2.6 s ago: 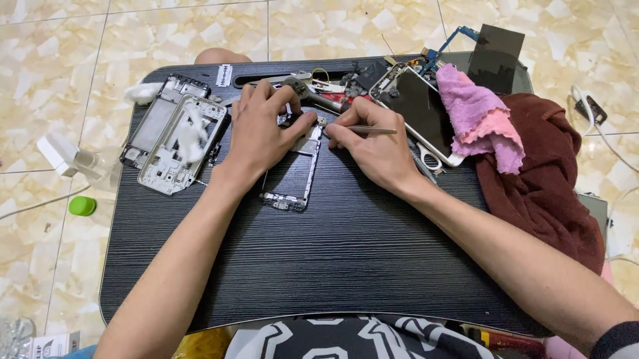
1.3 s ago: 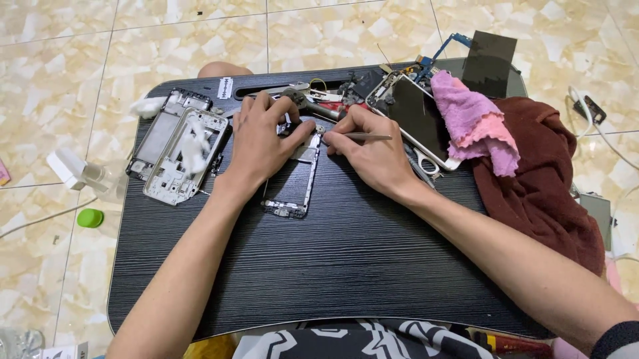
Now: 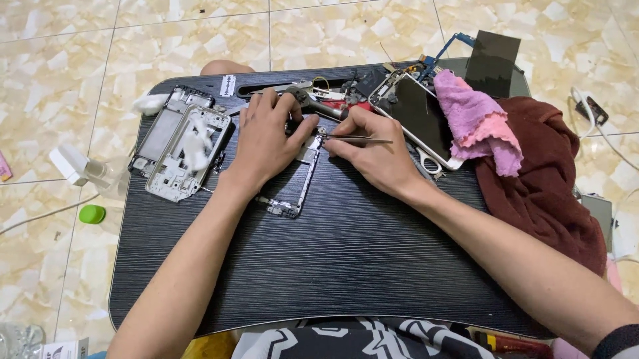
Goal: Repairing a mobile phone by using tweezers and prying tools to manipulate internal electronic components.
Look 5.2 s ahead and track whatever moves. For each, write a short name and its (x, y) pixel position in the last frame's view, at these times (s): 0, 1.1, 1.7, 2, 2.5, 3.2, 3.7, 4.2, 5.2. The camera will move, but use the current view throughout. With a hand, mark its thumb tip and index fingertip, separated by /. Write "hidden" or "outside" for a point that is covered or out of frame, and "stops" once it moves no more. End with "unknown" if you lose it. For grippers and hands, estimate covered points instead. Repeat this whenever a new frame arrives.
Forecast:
black and silver phone midframe: (293, 171) (291, 172) (290, 171) (290, 172) (290, 171) (290, 172) (290, 170) (293, 173) (307, 157)
metal tweezers: (357, 140) (359, 136) (357, 137) (357, 136) (356, 137) (359, 136) (358, 140) (370, 132) (372, 141)
left hand: (315, 118)/(295, 121) (316, 120)/(294, 121) (314, 120)/(293, 122) (314, 120)/(293, 122) (314, 120)/(294, 121) (315, 119)/(295, 123) (315, 116)/(295, 119) (308, 131)/(292, 126) (307, 143)/(293, 138)
right hand: (331, 144)/(333, 139) (328, 141)/(333, 135) (325, 141)/(331, 135) (326, 142)/(332, 137) (325, 140)/(331, 136) (326, 141)/(334, 137) (323, 149)/(331, 142) (334, 140)/(345, 134) (336, 141)/(349, 137)

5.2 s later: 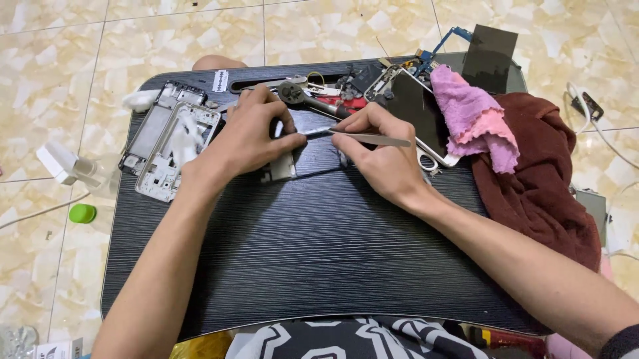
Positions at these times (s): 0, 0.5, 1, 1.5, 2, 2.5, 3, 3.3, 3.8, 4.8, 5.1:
black and silver phone midframe: (305, 155) (300, 144) (294, 165) (288, 157) stops
left hand: (304, 140)/(289, 135) (291, 129)/(292, 116) (305, 110)/(304, 87) (304, 104)/(303, 100) (297, 97)/(305, 95) (300, 99)/(305, 98) stops
right hand: (334, 138)/(346, 133) (340, 132)/(353, 126) (325, 146)/(337, 136) (332, 131)/(344, 122) (329, 130)/(337, 126) (326, 136)/(334, 130) (327, 141)/(333, 135) (324, 137)/(331, 134) (327, 134)/(335, 130) (326, 141)/(333, 138) (329, 136)/(338, 135)

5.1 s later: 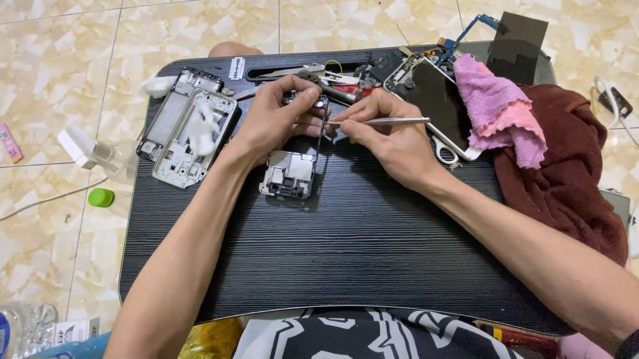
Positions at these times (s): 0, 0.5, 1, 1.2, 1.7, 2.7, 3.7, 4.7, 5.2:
black and silver phone midframe: (295, 147) (293, 148) (290, 148) (290, 151) (291, 160) stops
metal tweezers: (378, 122) (377, 124) (373, 122) (375, 130) (355, 130) (332, 132) stops
left hand: (313, 90)/(318, 89) (314, 90)/(319, 91) (307, 86)/(311, 89) (315, 92)/(310, 93) (317, 102)/(304, 107) (320, 99)/(299, 99) stops
right hand: (340, 126)/(349, 125) (341, 125)/(347, 122) (339, 125)/(348, 118) (342, 132)/(341, 122) (356, 143)/(349, 123) (341, 128)/(337, 126) (339, 121)/(337, 131) (342, 125)/(336, 130) (344, 134)/(338, 130)

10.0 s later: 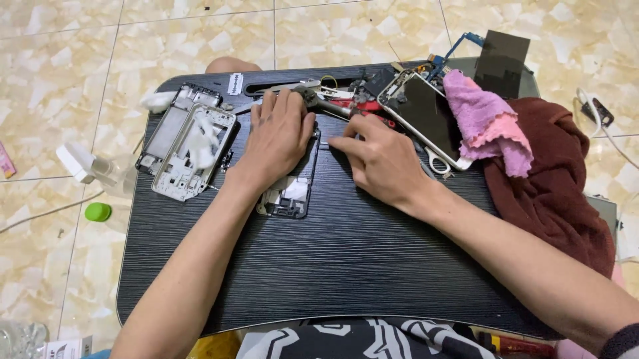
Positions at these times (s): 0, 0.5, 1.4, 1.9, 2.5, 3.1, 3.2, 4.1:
metal tweezers: (326, 146) (323, 159) (323, 167) (322, 167) (324, 165) (324, 157) (324, 159) (325, 166)
right hand: (347, 140)/(333, 146) (343, 153)/(329, 158) (343, 162)/(331, 167) (345, 162)/(329, 168) (348, 161)/(329, 166) (348, 151)/(331, 157) (347, 154)/(330, 159) (350, 155)/(330, 163)

